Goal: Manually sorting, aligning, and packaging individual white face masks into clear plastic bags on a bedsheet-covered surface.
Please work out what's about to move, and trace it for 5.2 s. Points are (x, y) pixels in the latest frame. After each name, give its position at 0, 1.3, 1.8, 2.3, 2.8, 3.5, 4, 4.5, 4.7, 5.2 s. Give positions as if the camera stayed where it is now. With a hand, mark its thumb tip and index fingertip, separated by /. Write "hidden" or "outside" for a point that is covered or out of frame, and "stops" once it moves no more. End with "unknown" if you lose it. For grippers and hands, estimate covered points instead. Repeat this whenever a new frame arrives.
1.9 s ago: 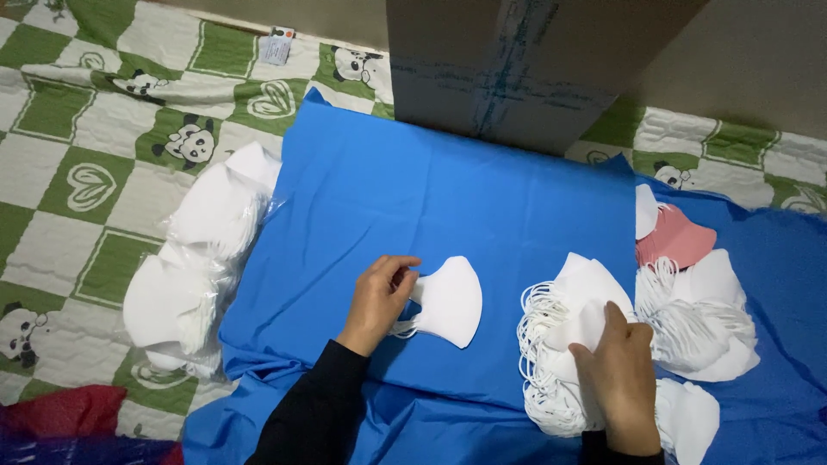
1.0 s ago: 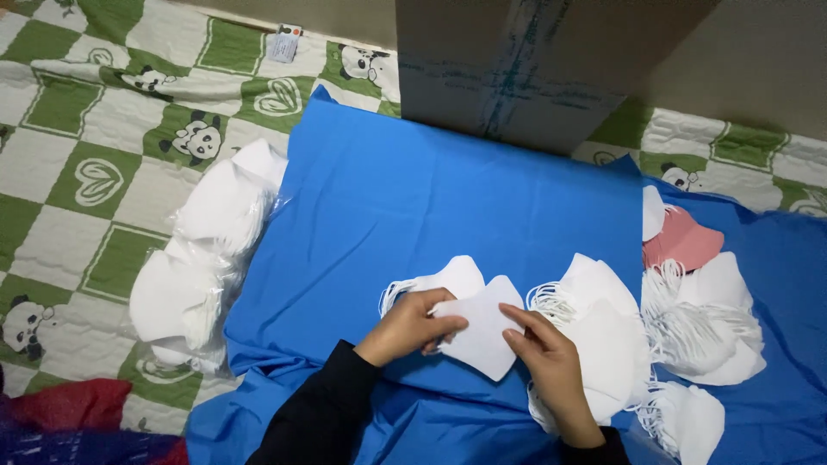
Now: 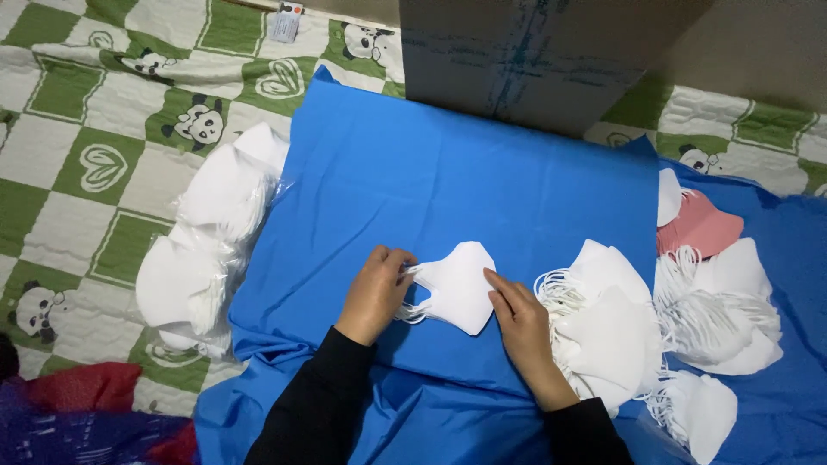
white face mask: (610, 336) (601, 330) (598, 328) (598, 327) (600, 327) (600, 332) (607, 328) (609, 328) (612, 332) (496, 333)
left hand: (408, 281)/(410, 263) (429, 271)/(423, 255) (434, 277)/(430, 262) (433, 277)/(431, 262) (438, 279)/(436, 256) (443, 285)/(443, 260) (446, 287)/(445, 262) (446, 288)/(446, 263) (450, 286)/(450, 267) (478, 329)/(473, 331)
right hand: (492, 293)/(486, 269) (603, 348)/(628, 310) (602, 347)/(630, 313) (604, 344)/(636, 314) (630, 326)/(633, 292) (622, 322)/(624, 311) (626, 328)/(638, 319) (634, 323)/(641, 319) (648, 325)/(665, 298) (526, 338)/(539, 299)

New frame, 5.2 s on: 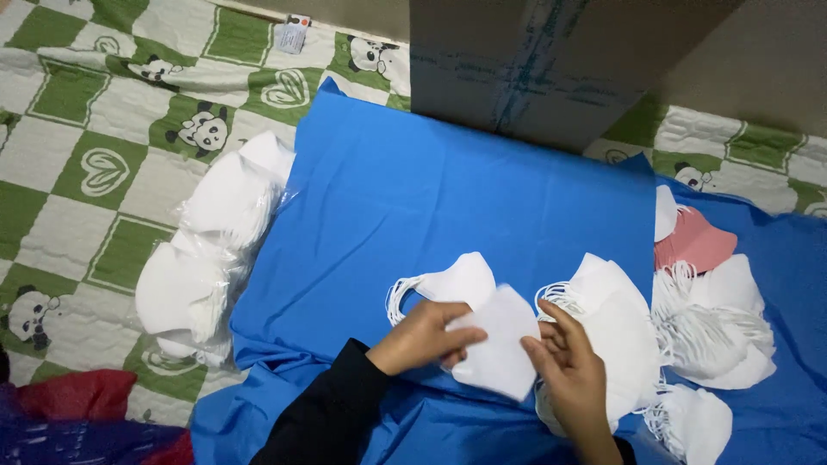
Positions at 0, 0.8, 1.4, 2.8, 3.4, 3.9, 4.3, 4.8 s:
white face mask: (498, 342) (467, 296) (459, 294) stops
white face mask: (615, 344) (615, 344) (615, 344) (602, 336) (603, 336) (598, 337) (512, 339) (477, 309)
left hand: (480, 338)/(474, 340) (419, 280)/(423, 273) (410, 282)/(414, 269) (425, 279)/(418, 249) (425, 284)/(421, 253) (444, 286)/(441, 257) (481, 347)/(475, 339) (444, 294)/(449, 281)
right hand: (527, 348)/(540, 309) (495, 315)/(499, 285) (485, 310)/(481, 285) (591, 357)/(635, 316) (586, 354)/(639, 308) (616, 351)/(630, 300) (534, 343)/(551, 298) (503, 328)/(509, 290)

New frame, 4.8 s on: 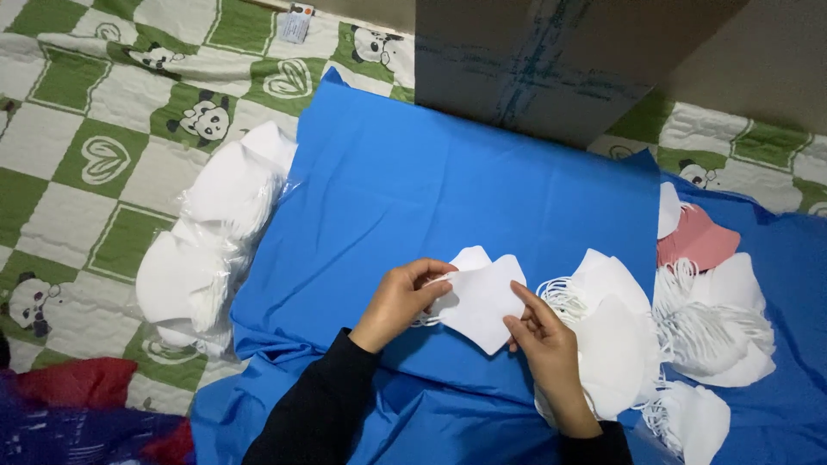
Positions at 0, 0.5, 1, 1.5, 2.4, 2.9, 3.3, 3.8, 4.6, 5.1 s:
white face mask: (483, 304) (467, 291) (463, 291) (459, 291) (465, 288) (465, 288) (465, 288) (465, 288) (465, 288) hidden
white face mask: (612, 344) (612, 344) (612, 344) (612, 344) (605, 337) (600, 341) (563, 349) (501, 322) (484, 293) (469, 291)
left hand: (448, 287)/(453, 275) (421, 280)/(425, 266) (414, 281)/(417, 263) (407, 288)/(417, 265) (431, 267)/(427, 245) (433, 269)/(431, 246) (492, 345)/(496, 282) (472, 317)/(474, 312) (436, 268)/(440, 262) (422, 277)/(427, 263)
right hand: (506, 322)/(513, 285) (493, 306)/(498, 276) (489, 302)/(489, 277) (488, 304)/(485, 278) (602, 358)/(644, 325) (605, 358)/(634, 327) (575, 364)/(597, 310) (525, 337)/(532, 295) (511, 310)/(525, 273) (494, 305)/(502, 275)

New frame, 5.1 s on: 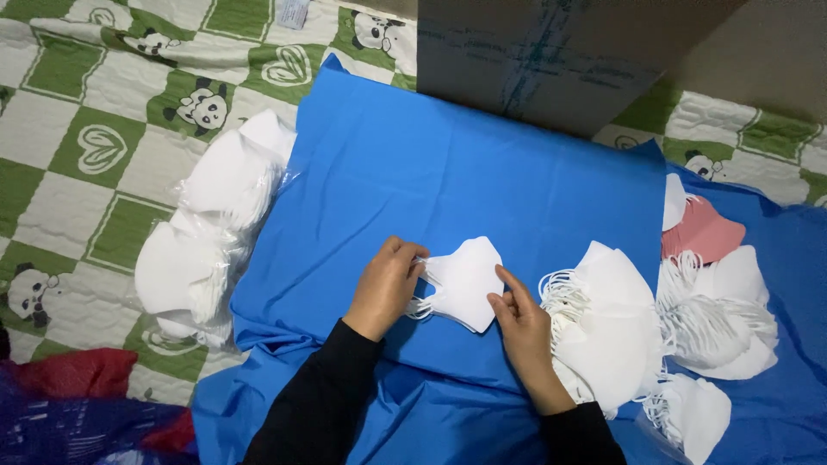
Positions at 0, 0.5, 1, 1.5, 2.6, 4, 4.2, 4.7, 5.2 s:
white face mask: (612, 346) (612, 346) (612, 346) (612, 346) (605, 339) (602, 333) (602, 334) (573, 351) (499, 313)
left hand: (419, 270)/(423, 256) (409, 276)/(419, 257) (403, 278)/(418, 257) (433, 269)/(432, 240) (434, 274)/(434, 245) (437, 280)/(439, 250) (438, 281)/(441, 251) (475, 301)/(476, 255) (466, 300)/(465, 297)
right hand: (491, 298)/(499, 268) (487, 296)/(489, 268) (486, 296)/(484, 269) (617, 364)/(658, 329) (648, 366)/(623, 362) (602, 342)/(635, 312) (601, 341)/(635, 310) (584, 347)/(592, 323) (515, 329)/(520, 295)

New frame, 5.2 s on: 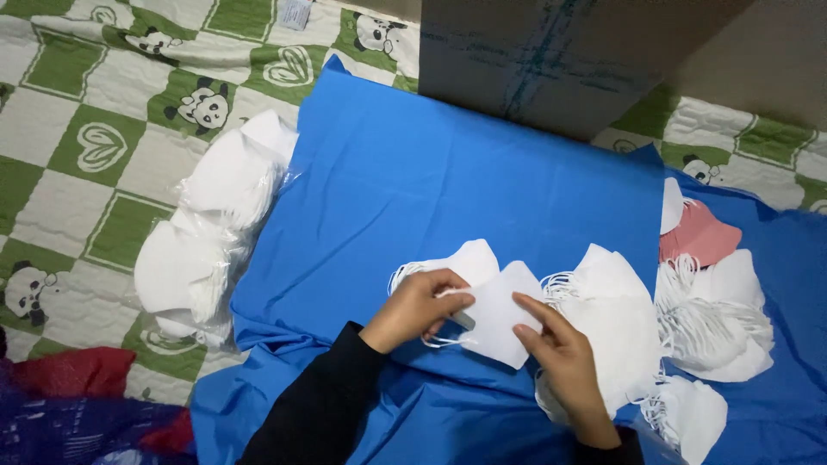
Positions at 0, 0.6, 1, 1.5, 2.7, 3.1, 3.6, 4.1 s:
white face mask: (501, 314) (470, 283) stops
white face mask: (615, 341) (615, 341) (615, 341) (615, 341) (603, 337) (601, 339) (584, 350) (487, 297)
left hand: (468, 301)/(467, 298) (420, 274)/(423, 258) (416, 279)/(419, 254) (426, 266)/(430, 246) (437, 269)/(443, 256) (439, 270)/(444, 256) (479, 314)/(483, 266) (432, 269)/(440, 264)
right hand: (517, 331)/(521, 296) (491, 302)/(491, 274) (486, 303)/(487, 277) (491, 306)/(509, 281) (598, 350)/(644, 322) (599, 350)/(639, 313) (610, 364)/(629, 331) (516, 309)/(526, 276)

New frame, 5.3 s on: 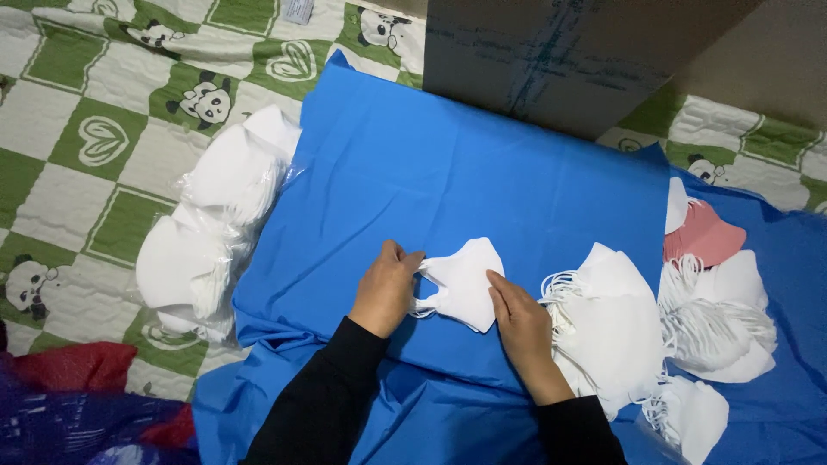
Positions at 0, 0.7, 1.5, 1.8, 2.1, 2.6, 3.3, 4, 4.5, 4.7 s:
white face mask: (616, 342) (616, 342) (603, 340) (601, 340) (599, 339) (597, 346) (510, 324) (474, 284) (467, 285) (464, 285)
left hand: (410, 279)/(420, 257) (440, 269)/(447, 255) (447, 275)/(454, 266) (449, 276)/(456, 265) (450, 275)/(458, 264) (453, 276)/(458, 263) (478, 313)/(470, 321) (425, 271)/(430, 258) (410, 282)/(418, 254) (409, 282)/(420, 257)
right hand: (494, 290)/(488, 270) (603, 344)/(642, 309) (603, 348)/(637, 311) (602, 349)/(637, 306) (604, 349)/(625, 300) (629, 349)/(636, 333) (533, 335)/(545, 294) (499, 305)/(502, 273) (492, 304)/(492, 276) (489, 303)/(488, 277)

